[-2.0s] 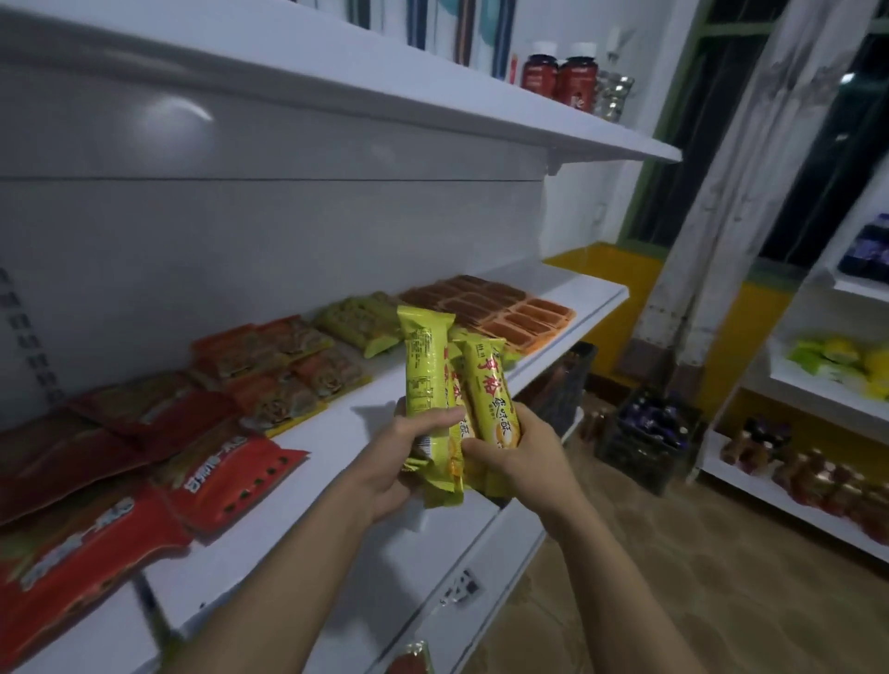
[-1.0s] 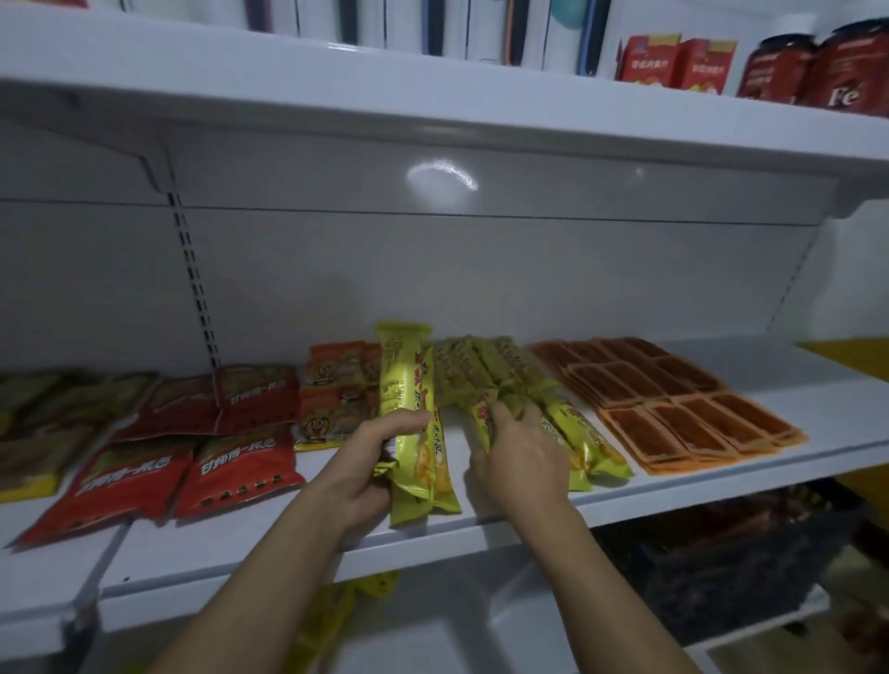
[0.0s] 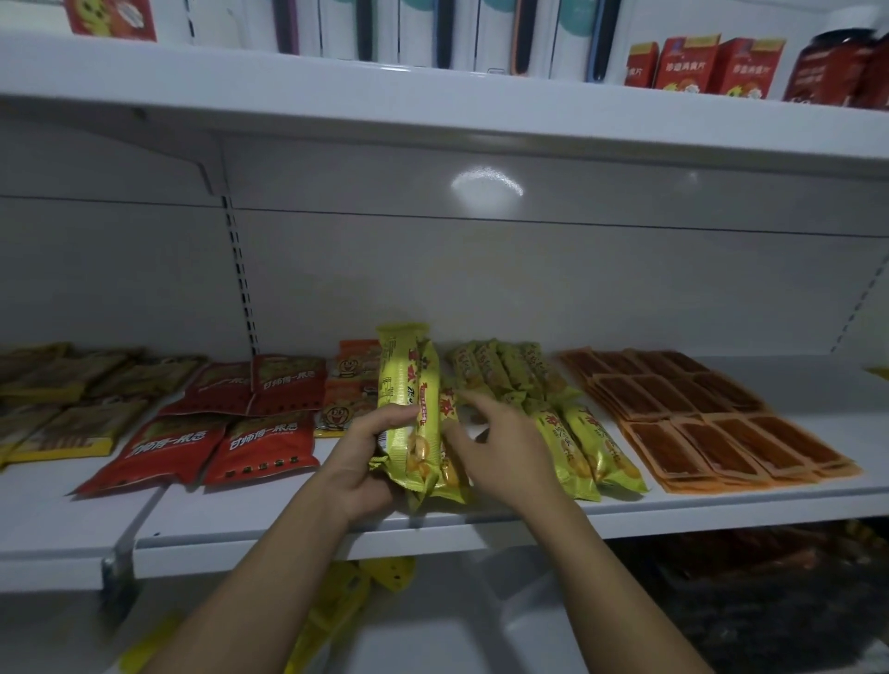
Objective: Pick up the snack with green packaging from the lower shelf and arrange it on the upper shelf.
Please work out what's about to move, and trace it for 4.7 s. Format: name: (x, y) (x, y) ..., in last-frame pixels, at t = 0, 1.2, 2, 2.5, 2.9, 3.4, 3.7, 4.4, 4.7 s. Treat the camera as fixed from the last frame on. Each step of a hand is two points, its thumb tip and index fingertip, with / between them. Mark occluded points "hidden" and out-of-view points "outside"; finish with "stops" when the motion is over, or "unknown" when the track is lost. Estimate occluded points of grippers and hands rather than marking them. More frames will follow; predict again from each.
green snack pack: (401, 396) (376, 418) (425, 418) (436, 423) (437, 413) (431, 396) (447, 365) (510, 362) (515, 359)
green snack pack: (429, 417) (418, 433) (470, 439) (498, 396) (505, 373) (520, 360) (556, 345) (545, 361) (544, 361)
green snack pack: (450, 447) (478, 426) (483, 443) (485, 454) stops
left hand: (430, 421)/(444, 410) (418, 440)/(425, 432) (467, 437)/(485, 434) (468, 419)/(470, 421) (431, 396)/(459, 399) (427, 380)/(439, 388) (449, 359)/(462, 355) (512, 339)/(499, 343) (536, 359)/(517, 342)
right hand: (450, 421)/(456, 387) (478, 447)/(487, 434) (457, 433)/(474, 394) (498, 433)/(514, 383) (494, 402)/(522, 357) (515, 381)/(542, 348) (556, 354)/(562, 318) (543, 348)/(538, 350) (544, 366)/(535, 343)

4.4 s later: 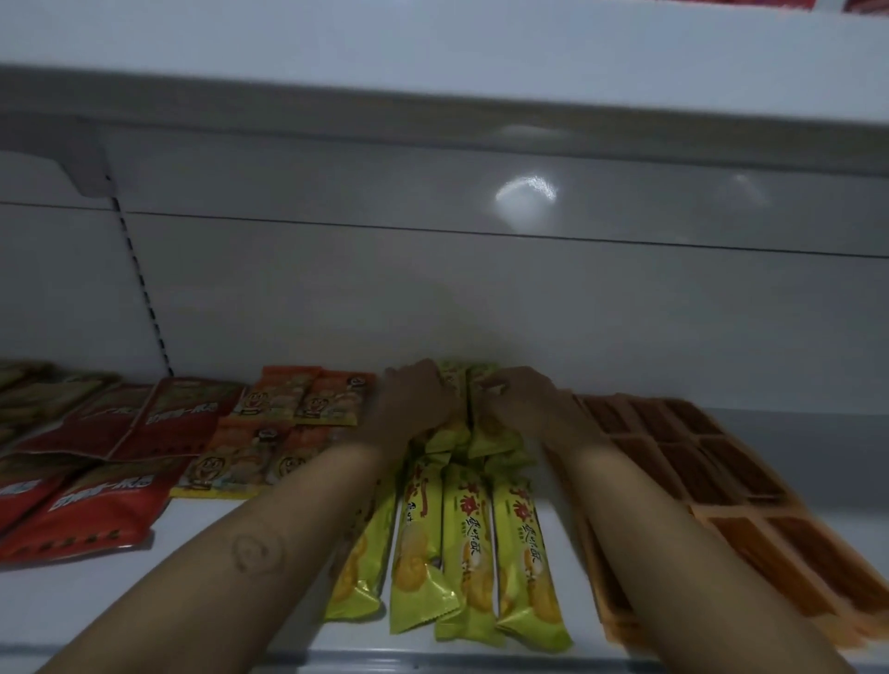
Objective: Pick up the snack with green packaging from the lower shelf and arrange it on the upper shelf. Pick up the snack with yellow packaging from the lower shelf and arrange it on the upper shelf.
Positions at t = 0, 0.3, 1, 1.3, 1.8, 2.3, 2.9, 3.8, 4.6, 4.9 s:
green snack pack: (424, 539) (424, 539) (428, 540) (431, 551) (432, 548) (401, 577) outside hidden hidden hidden
green snack pack: (365, 549) (365, 549) (386, 493) (387, 499) (388, 507) (360, 535) (209, 663) hidden hidden hidden
left hand: (449, 382)/(438, 384) (471, 412)/(460, 384) (461, 640)/(459, 522) (459, 648)/(452, 532) (467, 631)/(456, 547) (420, 657)/(420, 529) outside unknown
right hand: (485, 397)/(485, 396) (485, 420)/(484, 386) (479, 638)/(469, 505) (481, 626)/(473, 512) (487, 613)/(475, 520) (417, 629)/(443, 493) outside unknown

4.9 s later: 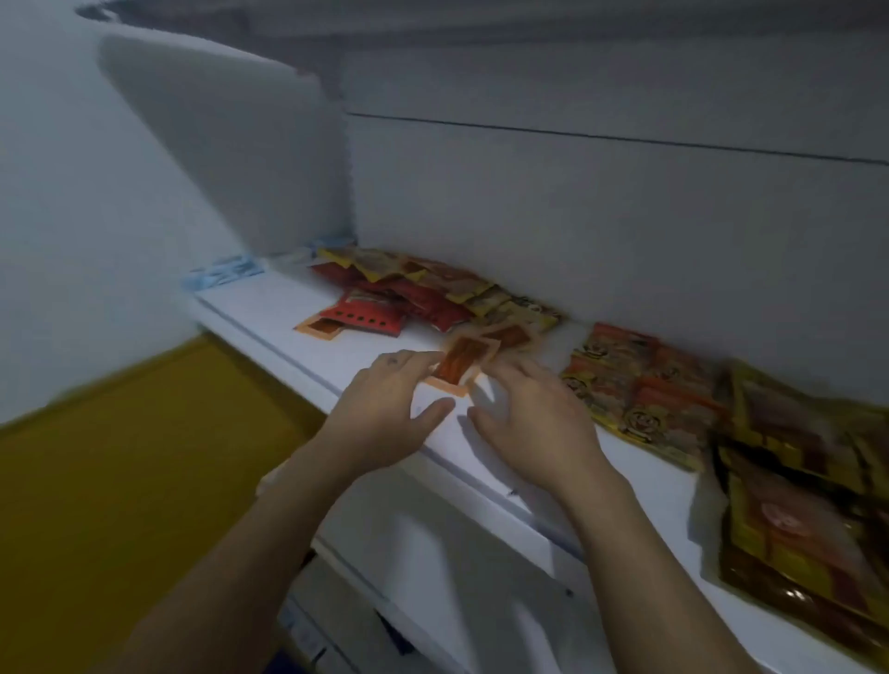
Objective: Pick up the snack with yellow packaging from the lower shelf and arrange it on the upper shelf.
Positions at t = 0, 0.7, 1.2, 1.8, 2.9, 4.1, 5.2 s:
bunch of yellow snack packets: (364, 261) (364, 261) (364, 261) (364, 261) (364, 261) (379, 262) (364, 226)
yellow snack packet: (517, 311) (517, 311) (510, 310) (525, 315) (546, 289) (427, 243) (408, 242)
left hand: (456, 397)/(443, 351) (465, 358)/(472, 335) (440, 333)/(455, 328) (480, 305)/(484, 296) (498, 301)/(505, 298) (382, 259)/(361, 259) (355, 217)/(347, 218)
right hand: (469, 402)/(478, 361) (497, 325)/(500, 329) (500, 317)/(515, 315) (521, 316)/(535, 304) (523, 277)/(572, 247) (399, 231)/(417, 214) (384, 220)/(401, 201)

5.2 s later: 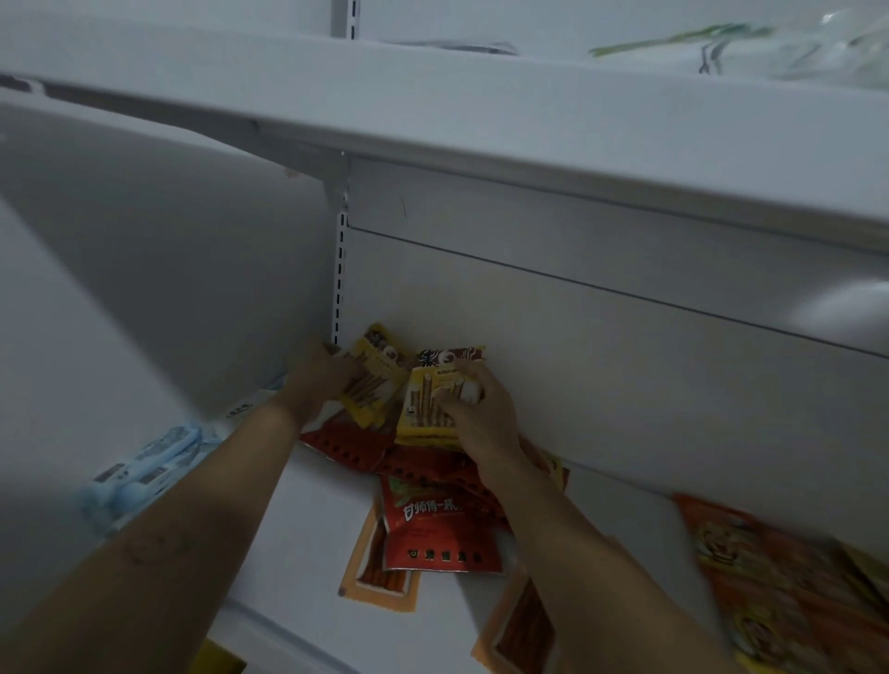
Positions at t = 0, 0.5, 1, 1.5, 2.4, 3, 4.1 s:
bunch of yellow snack packets: (372, 375) (506, 407) outside hidden outside outside outside
yellow snack packet: (438, 397) (595, 412) outside hidden outside outside hidden
left hand: (360, 364)/(349, 366) (517, 393)/(502, 393) outside unknown
right hand: (437, 389)/(451, 358) (611, 410)/(677, 363) outside unknown

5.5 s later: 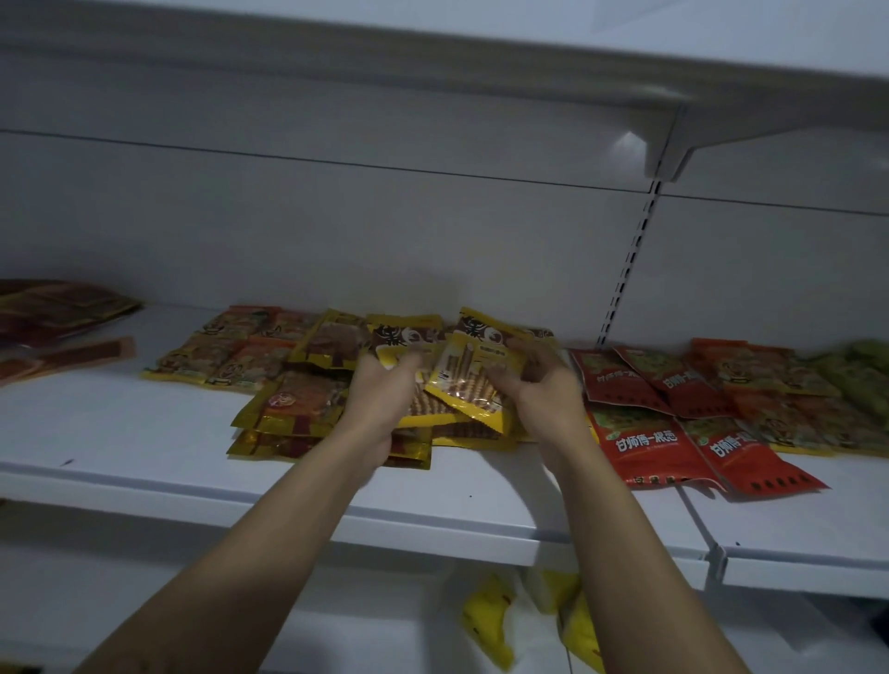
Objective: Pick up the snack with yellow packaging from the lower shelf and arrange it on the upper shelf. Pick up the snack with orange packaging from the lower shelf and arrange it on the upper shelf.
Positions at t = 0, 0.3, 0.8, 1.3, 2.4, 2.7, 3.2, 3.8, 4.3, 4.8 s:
bunch of yellow snack packets: (410, 372) (376, 362) (409, 382) (456, 338) (473, 338) (473, 338) (473, 338) (473, 338) hidden hidden
left hand: (423, 339)/(396, 345) (383, 353)/(367, 339) (410, 365)/(396, 351) (452, 322)/(455, 317) (507, 430)/(505, 388) (509, 433)/(508, 389) (442, 396)/(421, 370) (89, 456)/(65, 404) outside outside
right hand: (487, 371)/(501, 345) (488, 383)/(493, 373) (473, 395)/(469, 390) (473, 355)/(474, 324) (532, 391)/(530, 375) (531, 407)/(539, 411) (453, 383)/(453, 334) (107, 429)/(123, 359) outside outside

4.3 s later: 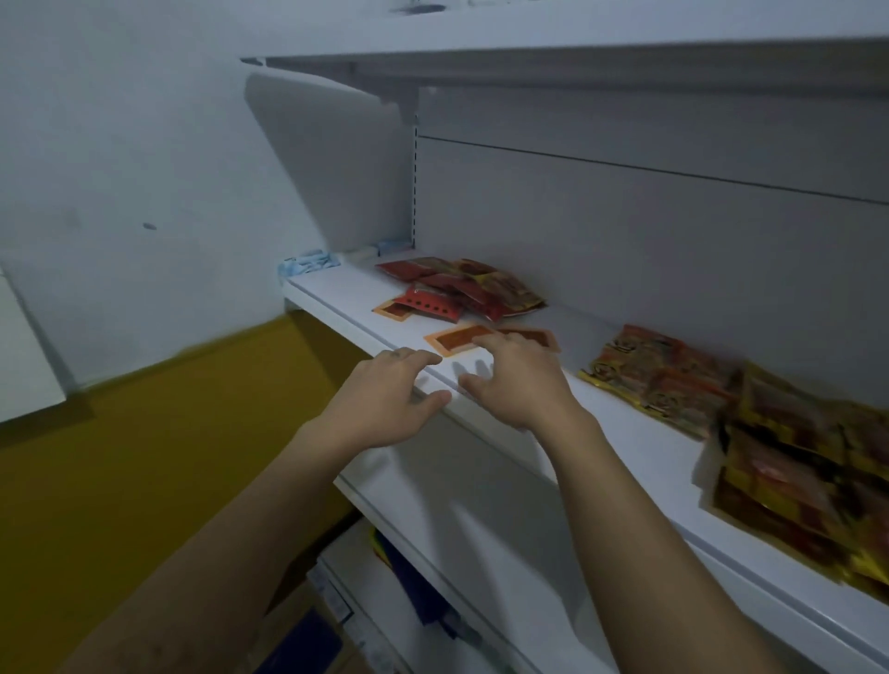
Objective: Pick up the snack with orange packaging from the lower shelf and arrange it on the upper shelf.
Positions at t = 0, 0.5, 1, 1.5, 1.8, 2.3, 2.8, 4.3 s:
bunch of orange snack packets: hidden (474, 269) (474, 269) (487, 275) (485, 269) (489, 245) (490, 255) (433, 273)
orange snack packet: (532, 338) (532, 338) (532, 338) (532, 338) (532, 338) (532, 338) (516, 330) (561, 367)
orange snack packet: (458, 338) (458, 338) (458, 338) (458, 338) (458, 338) (458, 338) (458, 338) (434, 311)
left hand: (453, 388)/(443, 351) (441, 310)/(436, 294) (463, 270)/(466, 259) (477, 261)/(478, 255) (470, 265)/(479, 245) (477, 242)/(485, 238) (485, 253)/(496, 241) (433, 270)/(436, 260)
right hand: (460, 370)/(473, 333) (449, 297)/(459, 281) (473, 280)/(495, 274) (496, 276)/(503, 286) (503, 291)/(517, 270) (478, 256)/(504, 220) (450, 294)/(490, 306) (507, 351)/(531, 355)

